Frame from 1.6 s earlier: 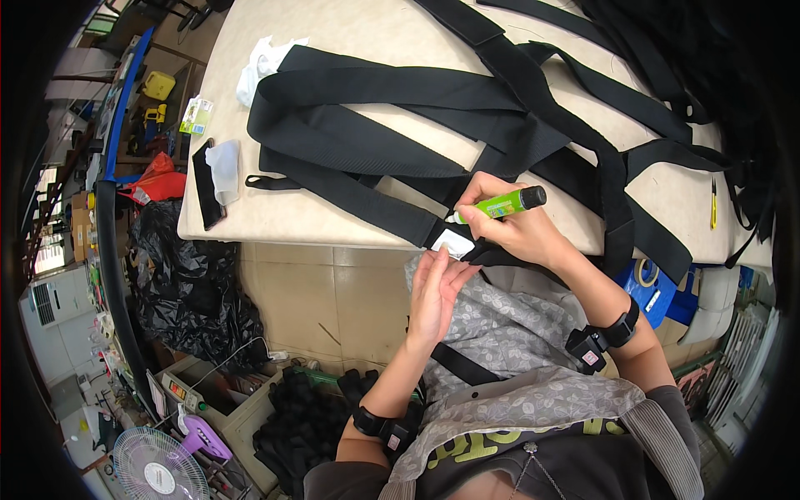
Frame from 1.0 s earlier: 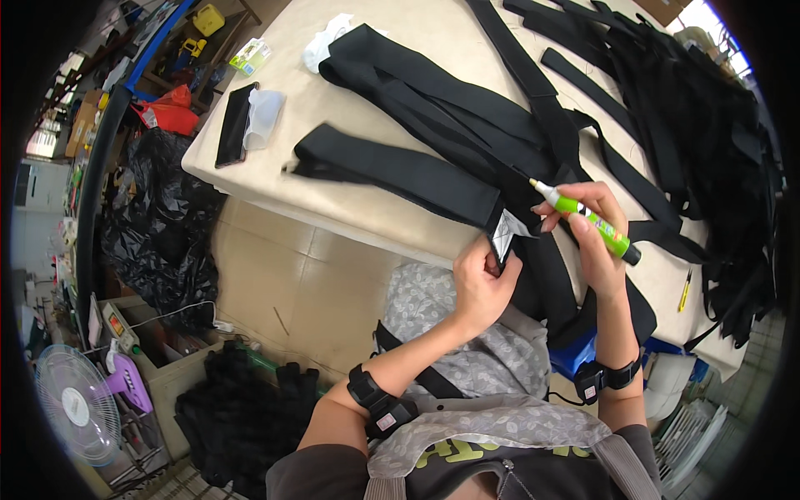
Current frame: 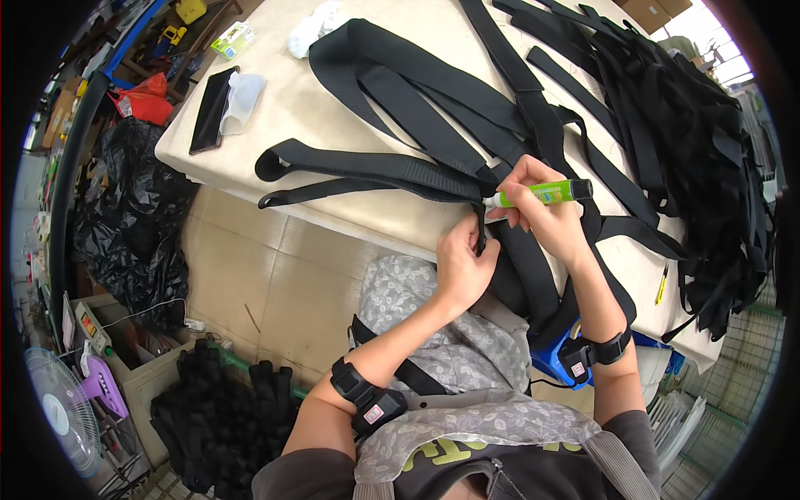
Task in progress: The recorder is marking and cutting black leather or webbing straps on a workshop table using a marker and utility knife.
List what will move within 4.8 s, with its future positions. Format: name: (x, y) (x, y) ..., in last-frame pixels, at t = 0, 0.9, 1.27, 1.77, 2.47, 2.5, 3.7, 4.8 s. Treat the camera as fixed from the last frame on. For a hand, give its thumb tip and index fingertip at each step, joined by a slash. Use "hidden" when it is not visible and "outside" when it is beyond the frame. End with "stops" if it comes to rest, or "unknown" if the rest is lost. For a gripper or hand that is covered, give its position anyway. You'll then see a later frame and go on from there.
black webbing strap harness: (488, 169) (506, 165) (510, 164) (509, 197) (490, 208) (492, 208) (493, 191) (532, 177)
green marker pen: (540, 194) (528, 287) (521, 273) (696, 336) (586, 348) (586, 347) hidden hidden
left hand: (489, 239)/(476, 242) (500, 193)/(481, 207) (503, 188)/(487, 203) (433, 194)/(435, 174) (395, 176)/(413, 164) (396, 176)/(415, 166) (453, 194)/(453, 188) (463, 138)/(522, 146)
right hand: (508, 187)/(509, 196) (516, 255)/(528, 243) (501, 245)/(514, 234) (673, 345)/(671, 325) (580, 352)/(575, 348) (580, 350)/(574, 346) (520, 161)/(523, 145) (549, 233)/(542, 218)

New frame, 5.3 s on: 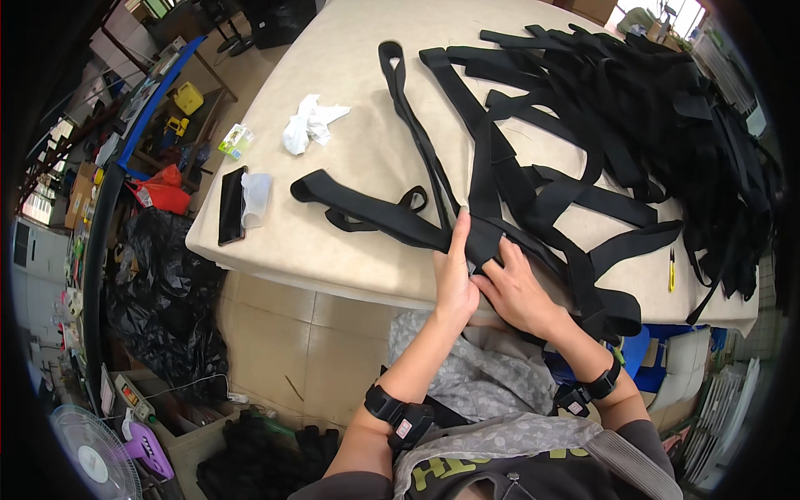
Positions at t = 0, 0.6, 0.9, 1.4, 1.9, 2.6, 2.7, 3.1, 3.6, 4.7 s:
black webbing strap harness: (488, 231) (490, 244) (478, 226) (490, 237) (485, 237) (509, 240) (514, 233) (470, 243) (514, 221) (491, 230)
left hand: (459, 216)/(474, 217) (458, 237)/(465, 231) (467, 250)/(466, 239) (425, 227)/(462, 214) (430, 223)/(466, 220) (485, 232)/(484, 220) (479, 214)/(479, 204) (386, 164)/(415, 185) (449, 176)/(488, 184) (483, 213)/(519, 220)
right hand: (477, 284)/(478, 260) (490, 233)/(501, 237) (490, 234)/(499, 227) (483, 268)/(480, 248) (495, 277)/(484, 244) (496, 300)/(501, 242) (496, 293)/(501, 226) (545, 291)/(549, 268) (588, 93)/(581, 57) (498, 264)/(508, 209)

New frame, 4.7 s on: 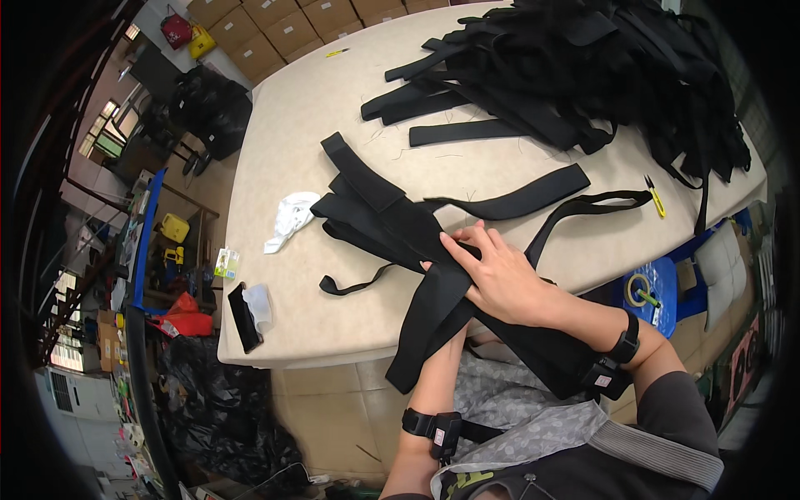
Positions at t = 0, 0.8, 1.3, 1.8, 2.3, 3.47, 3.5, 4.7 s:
black webbing strap harness: (444, 262) (477, 263) (478, 265) (466, 249) (485, 260) (574, 237) (570, 237) (503, 205)
left hand: (431, 252)/(466, 241) (411, 237)/(450, 228) (451, 231)/(466, 234) (466, 296)/(452, 272) (462, 290)/(456, 213) (520, 261)/(490, 213) (529, 269)/(499, 220) (509, 241)/(503, 198)
right hand: (464, 288)/(449, 238) (563, 303)/(566, 247) (529, 324)/(528, 243) (519, 292)/(489, 226) (558, 288)/(549, 235) (607, 196)/(613, 115) (601, 192)/(610, 107) (566, 257)/(580, 178)

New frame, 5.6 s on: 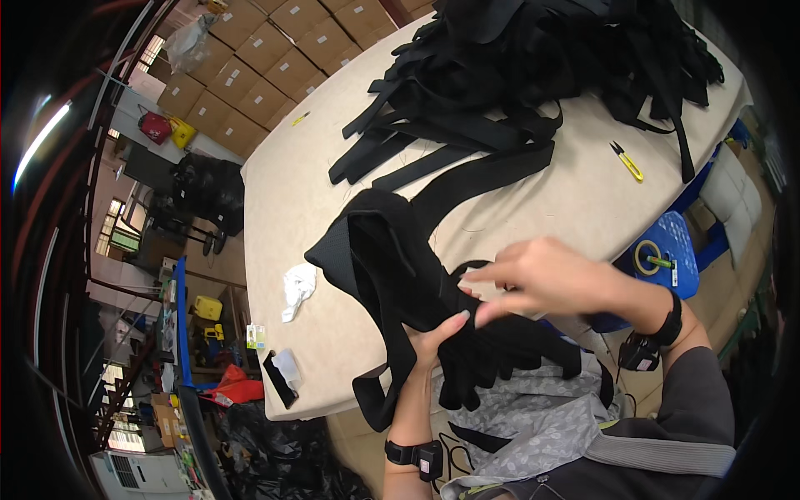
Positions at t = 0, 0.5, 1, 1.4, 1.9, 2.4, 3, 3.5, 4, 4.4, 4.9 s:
black webbing strap harness: (419, 287) (397, 284) (405, 295) (398, 290) (400, 291) (423, 307) (503, 290) (576, 203) (656, 205) (554, 157) (480, 169)
left hand: (467, 317)/(453, 281) (445, 309)/(430, 288) (457, 310)/(422, 273) (454, 321)/(434, 285) (445, 315)/(424, 286) (466, 347)/(443, 293) (384, 260)/(376, 216) (449, 262)/(441, 221) (482, 186)/(503, 141) (474, 241)/(465, 189) (432, 206)/(389, 145)
right hand: (488, 311)/(471, 247) (501, 252)/(461, 227) (484, 353)/(447, 266) (474, 367)/(441, 275) (471, 321)/(462, 276) (485, 349)/(455, 323) (526, 304)/(490, 313) (587, 206)/(555, 190) (596, 225)/(593, 176) (612, 194)/(530, 144) (537, 245)/(512, 171)

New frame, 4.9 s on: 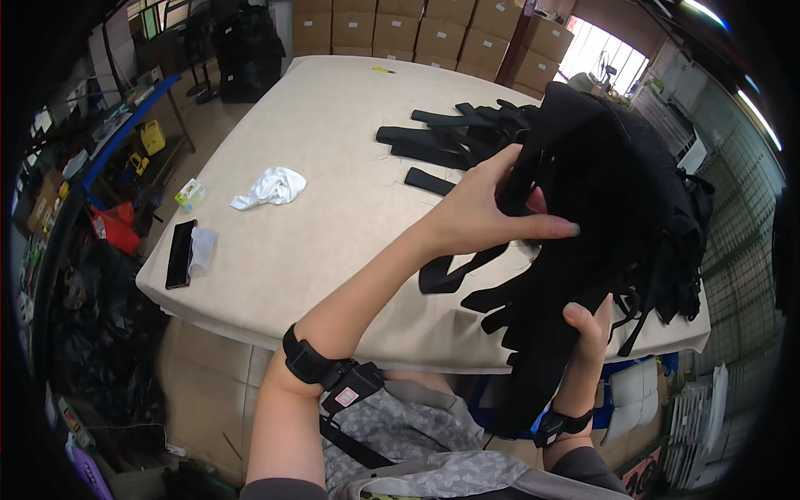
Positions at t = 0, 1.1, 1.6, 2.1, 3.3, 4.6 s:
black webbing strap harness: (581, 237) (486, 195) (399, 268) (399, 294) (423, 317) (378, 267)
left hand: (568, 234)/(550, 171) (487, 235)/(488, 195) (427, 296)/(425, 251) (423, 330)/(422, 277) (430, 345)/(433, 305) (389, 295)/(382, 219)
right hand: (568, 309)/(568, 254) (582, 330)/(568, 323) (486, 315)/(478, 304) (478, 295)/(498, 266) (485, 151)/(479, 162) (425, 328)/(425, 343)

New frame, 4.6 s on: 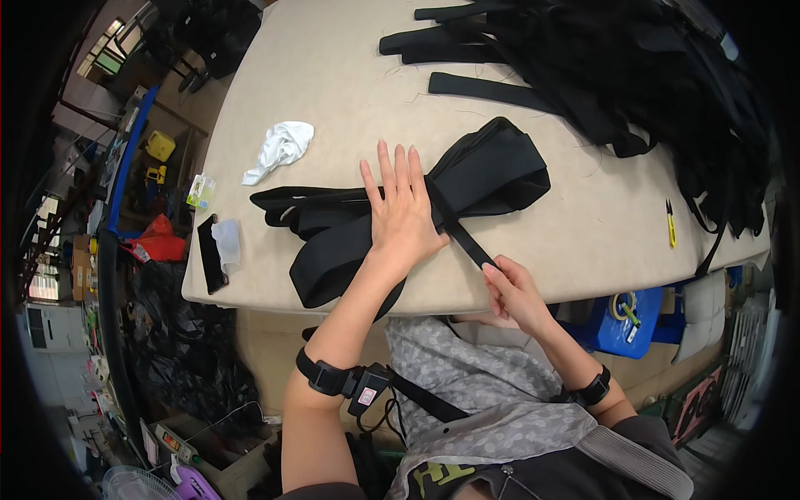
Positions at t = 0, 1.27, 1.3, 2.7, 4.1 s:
black webbing strap harness: (419, 206) (398, 218) (402, 215) (573, 209) (477, 229)
left hand: (440, 233)/(409, 150) (393, 237)/(343, 193) (392, 222)/(341, 183) (215, 306)/(217, 298) (465, 269)/(455, 182)
right hand: (487, 266)/(489, 283) (438, 255)/(406, 184) (437, 252)/(406, 184) (618, 246)/(625, 191) (463, 251)/(463, 174)

